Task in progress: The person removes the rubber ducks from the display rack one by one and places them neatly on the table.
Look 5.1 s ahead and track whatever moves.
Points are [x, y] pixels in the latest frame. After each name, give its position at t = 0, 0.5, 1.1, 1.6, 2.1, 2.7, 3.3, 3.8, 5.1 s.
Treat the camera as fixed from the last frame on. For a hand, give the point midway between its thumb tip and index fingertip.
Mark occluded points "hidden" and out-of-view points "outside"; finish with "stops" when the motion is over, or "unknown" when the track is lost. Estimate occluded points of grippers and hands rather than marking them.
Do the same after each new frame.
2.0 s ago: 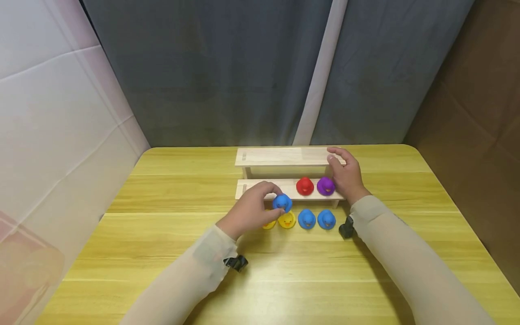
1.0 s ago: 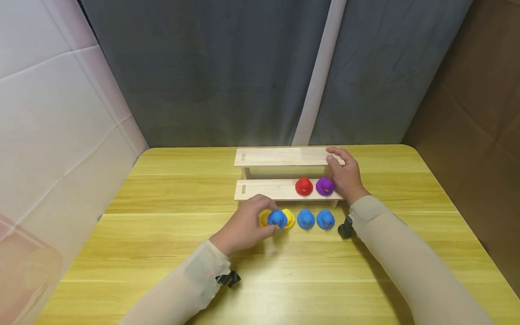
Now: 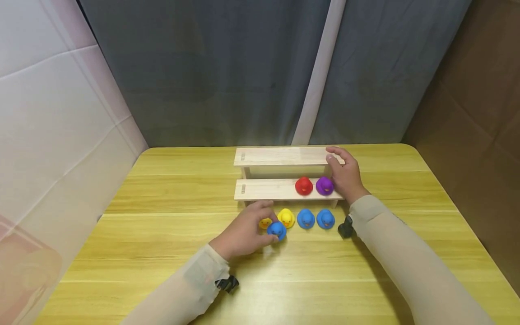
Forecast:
left hand: [266, 232] [265, 234] [266, 235] [266, 235] [266, 236] [272, 223] [278, 209] [285, 199] [294, 186]

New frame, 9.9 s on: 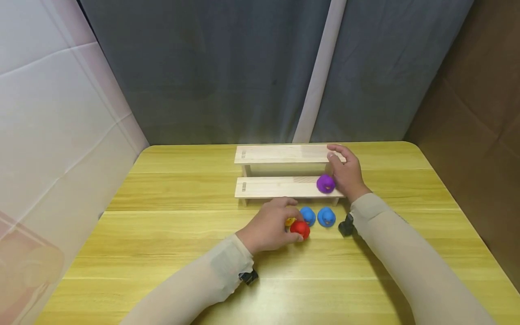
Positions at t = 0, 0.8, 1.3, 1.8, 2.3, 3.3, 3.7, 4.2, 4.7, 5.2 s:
left hand: [291, 230] [291, 233] [290, 234] [289, 234] [295, 217] [309, 188] [315, 185] stops

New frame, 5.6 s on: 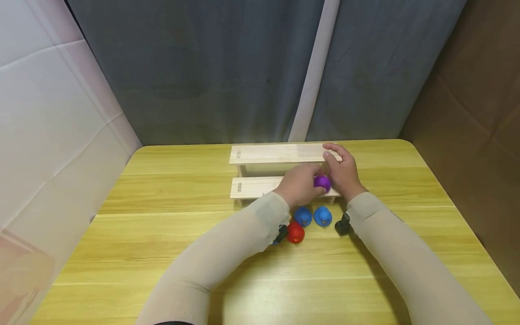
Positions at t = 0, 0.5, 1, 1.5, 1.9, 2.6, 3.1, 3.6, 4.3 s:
purple rubber duck: [322, 183] [323, 187] [326, 196] [322, 206] [320, 216] [318, 229] [318, 231] stops
left hand: [313, 185] [315, 188] [316, 197] [311, 207] [310, 217] [308, 229] [309, 232] stops

